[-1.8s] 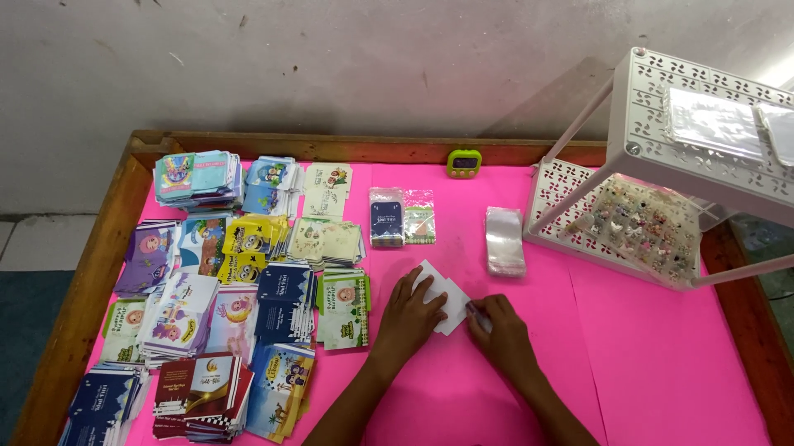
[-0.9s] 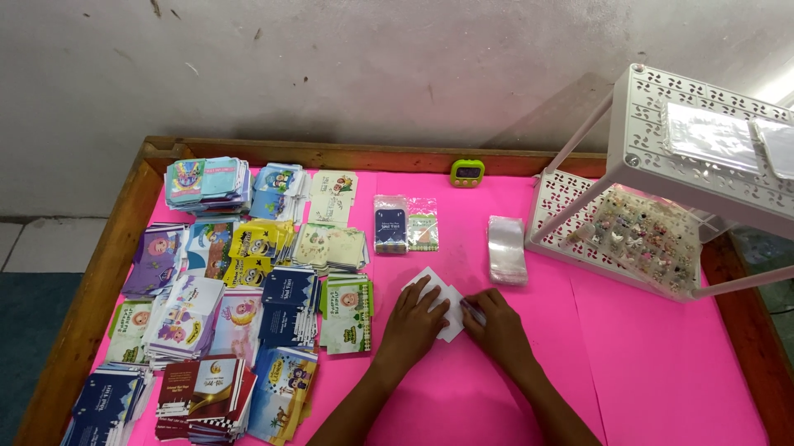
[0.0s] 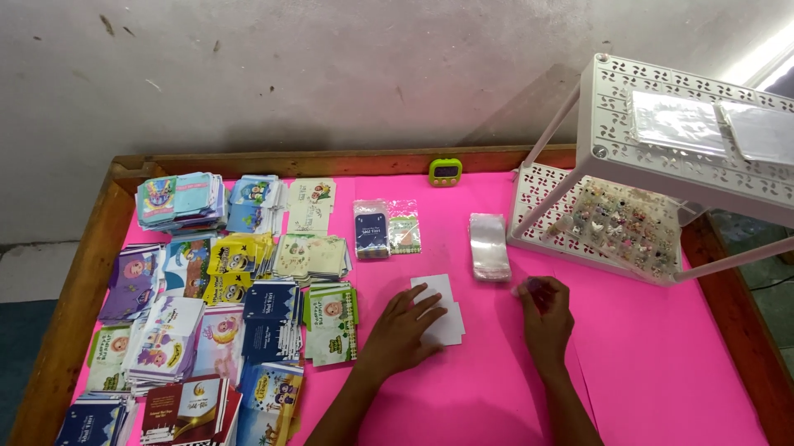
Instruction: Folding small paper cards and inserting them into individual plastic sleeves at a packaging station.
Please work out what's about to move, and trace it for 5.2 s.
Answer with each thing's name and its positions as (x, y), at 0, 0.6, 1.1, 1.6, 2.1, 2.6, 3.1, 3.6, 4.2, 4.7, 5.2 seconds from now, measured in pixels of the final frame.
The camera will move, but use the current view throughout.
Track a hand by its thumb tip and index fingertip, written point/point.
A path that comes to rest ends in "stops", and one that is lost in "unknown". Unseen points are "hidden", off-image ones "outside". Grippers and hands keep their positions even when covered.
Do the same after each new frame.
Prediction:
left hand: (441, 347)/(444, 311) (436, 336)/(441, 313) (436, 329)/(438, 323) (436, 332)/(439, 328) (436, 334)/(440, 330) (434, 335)/(440, 332) (435, 335)/(441, 332) (434, 337)/(440, 333) (422, 339)/(441, 331) stops
right hand: (519, 289)/(535, 279) (537, 293)/(574, 285) (453, 329)/(459, 327) (453, 323)/(459, 323) (460, 319)/(463, 313) (456, 328)/(461, 316) (456, 327)/(460, 315) (455, 328)/(460, 316) (456, 329)/(460, 315) (466, 327)/(465, 309) (431, 345)/(439, 360)

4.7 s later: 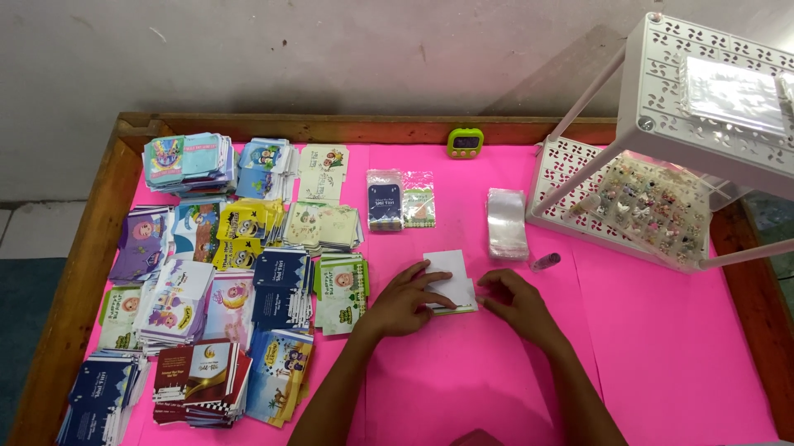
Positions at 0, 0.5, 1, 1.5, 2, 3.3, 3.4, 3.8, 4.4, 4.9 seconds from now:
green and white paper envelope card: (448, 281) (447, 281) (447, 279) (449, 279) (445, 281) (448, 279) (449, 279) (443, 298) stops
left hand: (428, 313)/(452, 308) (430, 315)/(448, 303) (429, 313)/(448, 304) (429, 313)/(449, 303) (428, 314)/(447, 302) (429, 312)/(453, 290) (430, 312)/(452, 294) (451, 313)/(450, 298) (453, 291)/(451, 274) (452, 291)/(451, 275)
right hand: (479, 304)/(479, 286) (442, 320)/(450, 336) (454, 319)/(462, 330) (478, 314)/(485, 326) (444, 318)/(453, 330) (459, 315)/(468, 326) (473, 311)/(482, 324) (468, 298)/(477, 270) (466, 294)/(467, 274) (468, 297)/(464, 277)

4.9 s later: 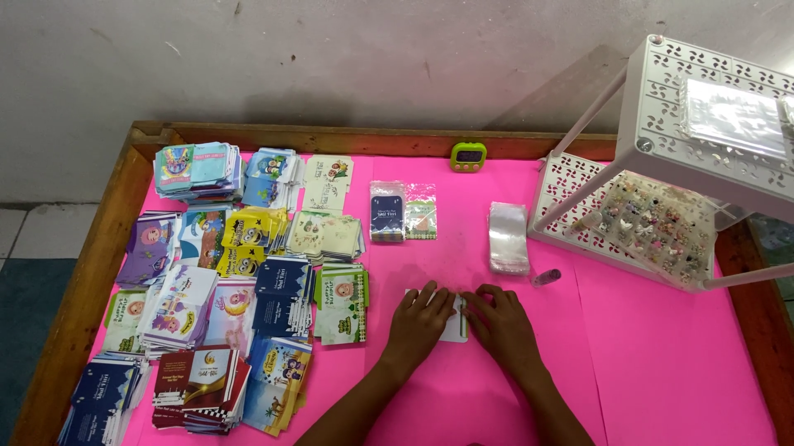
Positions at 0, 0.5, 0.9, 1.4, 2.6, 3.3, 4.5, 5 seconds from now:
left hand: (451, 308)/(451, 292) (441, 310)/(447, 293) (443, 308)/(451, 292) (442, 308)/(448, 293) (445, 317)/(444, 293) (441, 320)/(448, 300) (445, 329)/(446, 296) (444, 327)/(447, 296)
right hand: (467, 314)/(464, 294) (477, 322)/(466, 295) (471, 325)/(462, 294) (472, 328)/(467, 290) (484, 327)/(472, 296) (447, 291)/(457, 305) (463, 295)/(474, 308) (479, 295)/(487, 313)

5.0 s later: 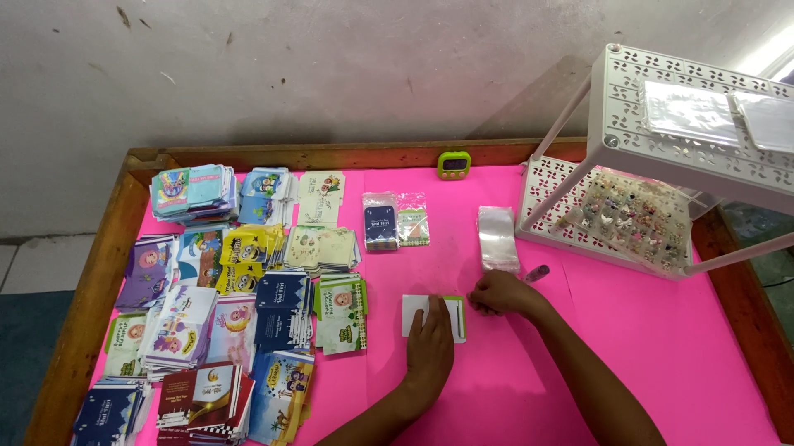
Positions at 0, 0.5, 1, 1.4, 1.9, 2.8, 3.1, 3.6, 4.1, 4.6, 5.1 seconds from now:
green and white paper envelope card: (433, 317) (432, 319) (433, 314) (429, 280) (476, 275) (464, 266) (469, 267) (465, 267) (464, 274) (457, 281) (469, 283)
left hand: (442, 332)/(442, 301) (450, 319)/(433, 293) (452, 309)/(448, 295) (463, 322)/(462, 310) (448, 295)/(446, 290) (441, 290)/(442, 291) (448, 294)/(444, 291) (440, 291)/(439, 287) (443, 297)/(440, 279) (450, 302)/(445, 280) (454, 303)/(458, 295)
right hand: (473, 297)/(482, 313) (455, 311)/(465, 304) (455, 308)/(462, 307) (456, 299)/(453, 287) (453, 295)/(453, 295) (463, 284)/(447, 303) (457, 297)/(454, 299) (469, 290)/(463, 292) (470, 281)/(460, 282) (475, 282)/(464, 262) (469, 283)/(477, 260)

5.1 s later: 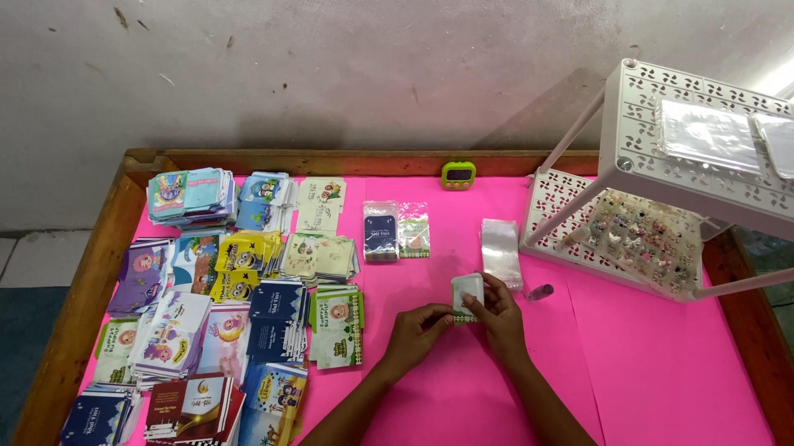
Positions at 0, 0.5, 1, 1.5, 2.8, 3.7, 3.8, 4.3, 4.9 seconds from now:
green and white paper envelope card: (466, 299) (447, 290) (447, 288) (448, 288) (450, 296) (452, 303) (454, 306) stops
left hand: (451, 319)/(455, 311) (436, 306)/(437, 299) (432, 301)/(432, 296) (432, 298)/(435, 295) (432, 302)/(434, 302) (433, 307)/(437, 308) (433, 309)/(438, 308) stops
right hand: (466, 299)/(476, 274) (456, 310)/(466, 276) (456, 309)/(464, 281) (456, 308)/(469, 282) (455, 311)/(459, 312) (455, 306)/(458, 307) (457, 304)/(461, 307) (456, 303)/(461, 303) (459, 301)/(466, 311)

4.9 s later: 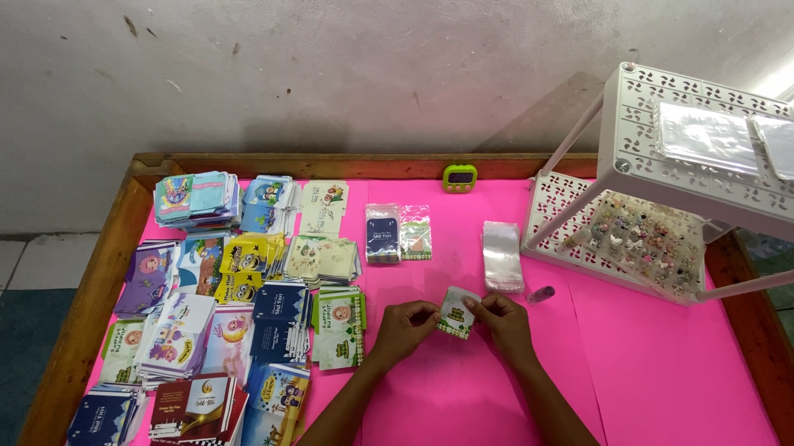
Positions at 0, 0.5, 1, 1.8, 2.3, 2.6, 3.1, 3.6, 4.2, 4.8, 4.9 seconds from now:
green and white paper envelope card: (458, 312) (459, 313) (455, 304) (453, 303) (440, 334) (441, 337) (440, 337) (437, 329) (446, 300) (444, 332) (444, 332)
left hand: (438, 315)/(443, 313) (438, 316)/(442, 314) (434, 308)/(438, 307) (436, 308)/(438, 306) (447, 314)/(443, 303) (443, 314)/(443, 312) (443, 312)/(442, 311) (433, 303)/(433, 306) (463, 329)/(454, 322) (443, 312)/(439, 313) (444, 314)/(443, 312)
right hand: (461, 302)/(468, 313) (466, 300)/(470, 309) (458, 308)/(465, 324) (466, 300)/(460, 292) (448, 319)/(440, 313) (447, 322)/(440, 316) (448, 321)/(440, 317) (451, 324)/(445, 322) (461, 306)/(454, 308) (451, 320)/(444, 318) (450, 319)/(446, 318)

